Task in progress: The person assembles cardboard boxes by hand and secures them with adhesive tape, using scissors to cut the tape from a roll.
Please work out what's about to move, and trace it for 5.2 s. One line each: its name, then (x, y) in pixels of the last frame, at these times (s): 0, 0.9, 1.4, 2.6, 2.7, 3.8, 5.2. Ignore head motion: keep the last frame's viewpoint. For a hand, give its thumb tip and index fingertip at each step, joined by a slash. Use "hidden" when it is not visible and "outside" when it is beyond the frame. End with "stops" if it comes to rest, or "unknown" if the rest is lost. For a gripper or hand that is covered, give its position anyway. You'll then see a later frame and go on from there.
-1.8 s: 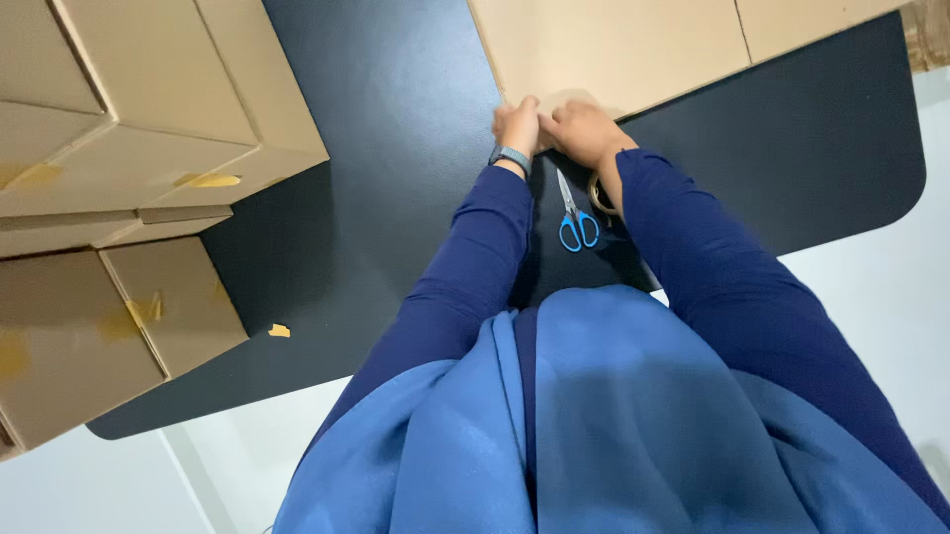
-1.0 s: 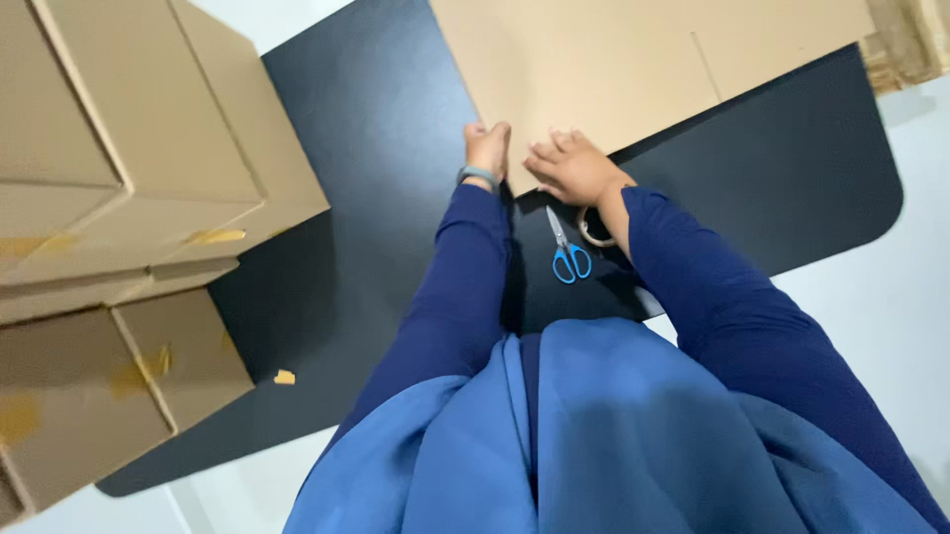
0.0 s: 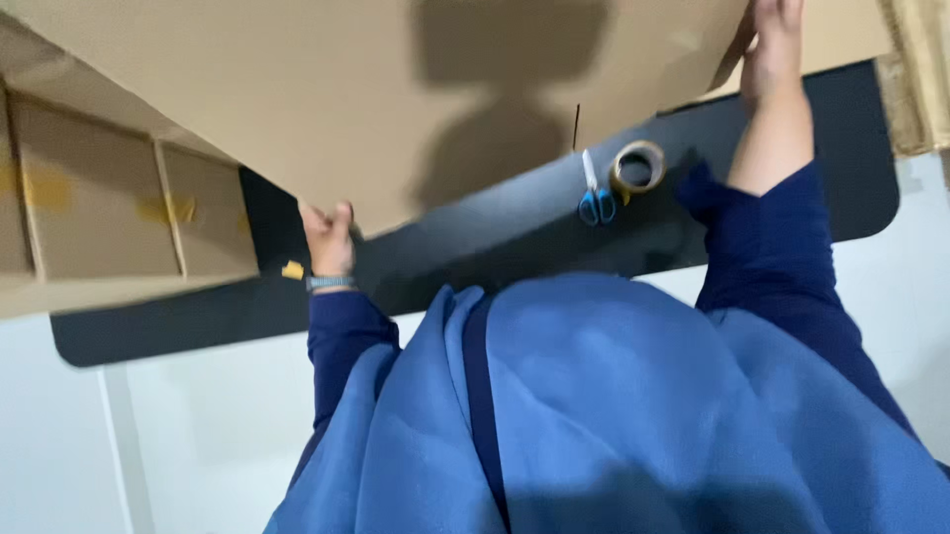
brown cardboard box: (401, 82) (485, 186) (510, 177) (465, 125) (458, 125) (448, 168) (454, 166)
left hand: (344, 202)/(313, 180) (294, 248)/(275, 229) (313, 239)/(289, 214) (315, 219)/(276, 189) (316, 221)/(284, 196) (333, 266)/(314, 256) (329, 276)/(323, 211)
right hand: outside (726, 124)/(716, 65) (762, 119)/(756, 64) (722, 49)/(709, 3) (715, 39)/outside (629, 70)/(617, 48) (645, 172)/(582, 120)

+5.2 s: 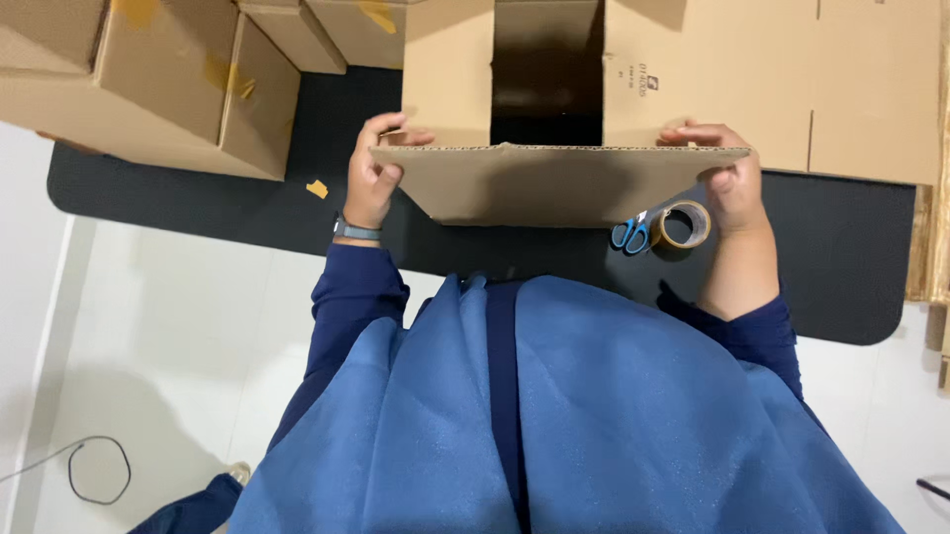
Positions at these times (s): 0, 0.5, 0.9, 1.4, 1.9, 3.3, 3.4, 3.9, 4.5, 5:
roll of brown tape: (681, 227) (681, 227) (681, 227) (681, 227) (681, 227) (720, 205) (758, 164) (570, 54) (550, 86) (599, 108)
left hand: (395, 175)/(405, 118) (407, 142)/(377, 100) (419, 142)/(398, 95) (535, 184)/(535, 138) (531, 178)/(530, 131) (553, 168)/(535, 95) (552, 168)/(533, 94) (541, 162)/(491, 71) (497, 113)/(503, 80) (484, 102)/(487, 97)
right hand: (725, 185)/(671, 128) (691, 146)/(721, 102) (676, 136)/(712, 117) (685, 84)/(747, 22) (685, 55)/(678, 49) (708, 232)/(709, 221) (734, 202)/(738, 188) (580, 106)/(575, 73) (572, 131)/(562, 113) (607, 158)/(625, 110)

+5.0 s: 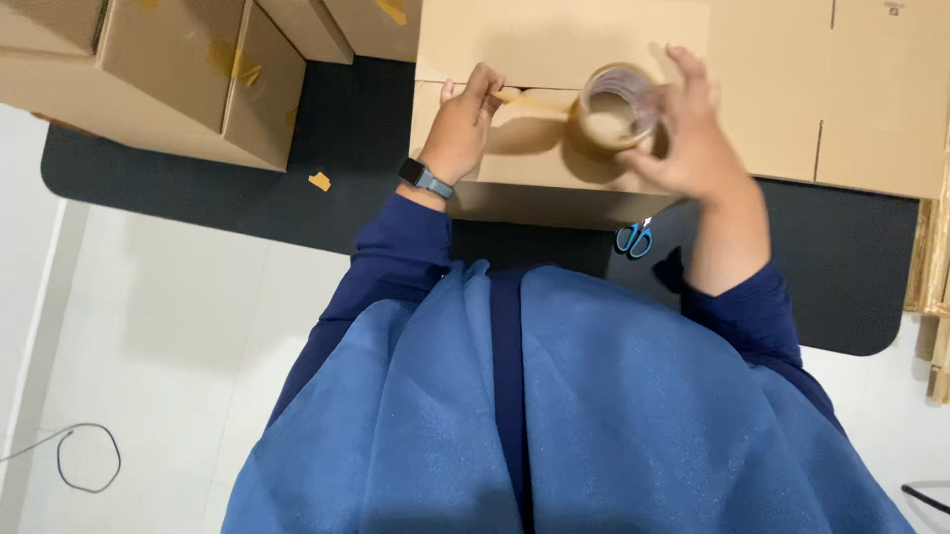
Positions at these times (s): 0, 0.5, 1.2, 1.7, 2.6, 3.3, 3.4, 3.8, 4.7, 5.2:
brown cardboard box: (557, 111) (557, 111) (554, 106) (551, 103) (541, 95) (539, 97) (539, 97) (524, 101) (519, 99) (535, 102)
roll of brown tape: (613, 110) (629, 101) (643, 81) (643, 96) (643, 42) (631, 15) (625, 20) (616, 30) (566, 45) (636, 8)
left hand: (494, 99)/(497, 94) (464, 78)/(464, 85) (449, 80)/(448, 74) (442, 67)/(439, 72) (424, 42)/(425, 51) (375, 50)/(375, 65) (372, 50)/(376, 57) (365, 57)/(356, 59) (341, 92)/(332, 91) (366, 69)/(359, 65)
right hand: (618, 161)/(637, 112) (651, 146)/(660, 125) (657, 114)/(673, 102) (636, 142)/(673, 87) (622, 96)/(656, 58) (662, 47)/(658, 39) (647, 67)/(650, 39) (618, 43)/(656, 4) (564, 79)/(610, 10) (615, 62)/outside

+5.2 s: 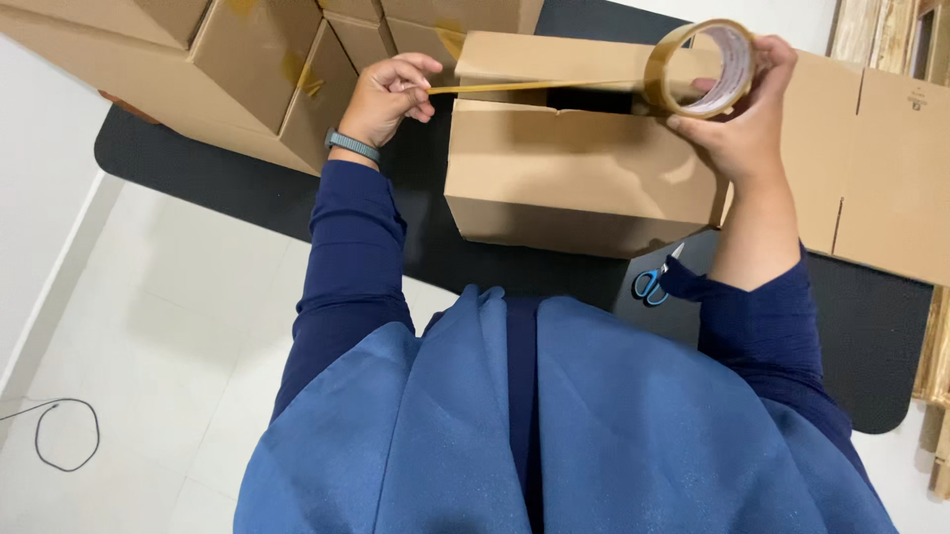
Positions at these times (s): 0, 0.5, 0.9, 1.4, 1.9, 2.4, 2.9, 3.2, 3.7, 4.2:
roll of brown tape: (701, 70) (731, 84) (767, 83) (764, 75) (751, 92) (749, 168) (836, 165) (840, 179) (867, 194) (855, 196)
left hand: (430, 92)/(426, 88) (437, 111)/(431, 88) (443, 117)/(429, 73) (449, 105)/(439, 98) (423, 78)/(412, 79) (412, 103)/(373, 69) (430, 124)/(392, 112) (433, 133)/(389, 105) (419, 138)/(383, 124) (386, 131)/(350, 117)
right hand: (667, 115)/(751, 45) (685, 139)/(787, 73) (719, 139)/(833, 70) (716, 136)/(830, 67) (819, 170)/(827, 92) (795, 165)/(802, 187) (808, 151)/(868, 199) (803, 171)/(849, 200) (808, 202)/(869, 239) (855, 215)/(879, 231)

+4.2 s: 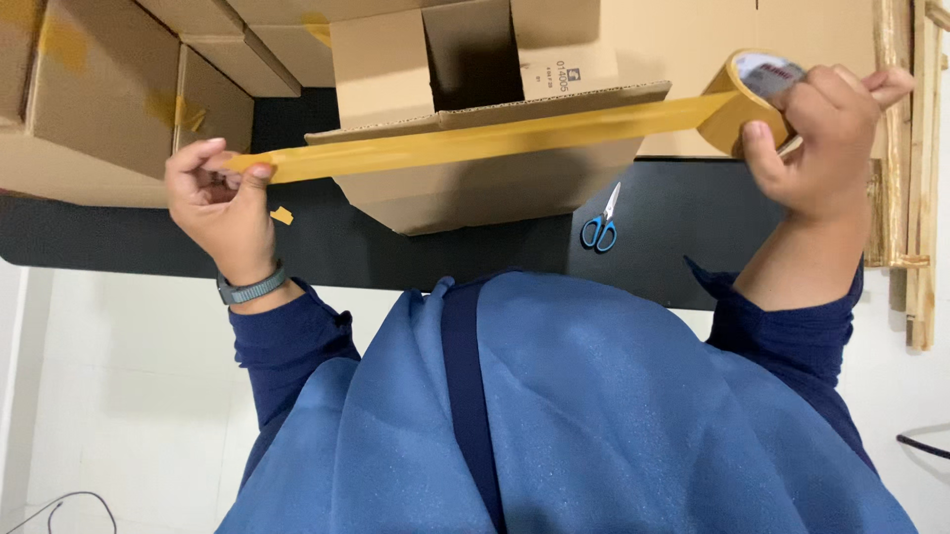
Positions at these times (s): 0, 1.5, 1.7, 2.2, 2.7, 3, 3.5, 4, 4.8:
brown cardboard box: (487, 116) (487, 116) (487, 116) (487, 116) (487, 116) (487, 116) (487, 116) (492, 104) (483, 95)
roll of brown tape: (754, 102) (767, 60) (770, 58) (777, 75) (744, 73) (732, 61) (715, 49) (717, 39) (669, 54)
left hand: (267, 155)/(221, 150) (292, 138)/(203, 107) (267, 125)/(160, 97) (290, 146)/(189, 113) (284, 140)/(188, 109) (282, 129)/(197, 98) (309, 124)/(214, 78) (335, 106)/(212, 71) (349, 100)/(265, 52)
right hand: (758, 122)/(783, 131) (752, 54)/(749, 38) (761, 39)/(753, 26) (752, 73)/(766, 61) (710, 72)/(742, 56) (700, 65)/(730, 43) (692, 53)/(722, 40) (665, 51)/(731, 39) (621, 45)/(670, 36)

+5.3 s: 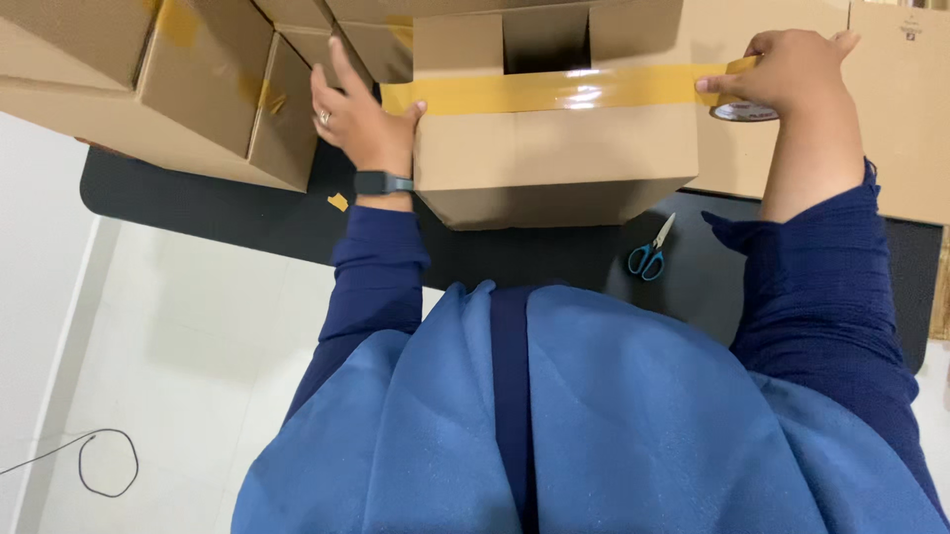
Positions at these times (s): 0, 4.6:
brown cardboard box: (552, 116) (535, 131)
blue-handled scissors: (652, 252) (736, 219)
right hand: (694, 84)/(750, 79) (706, 234)/(722, 214)

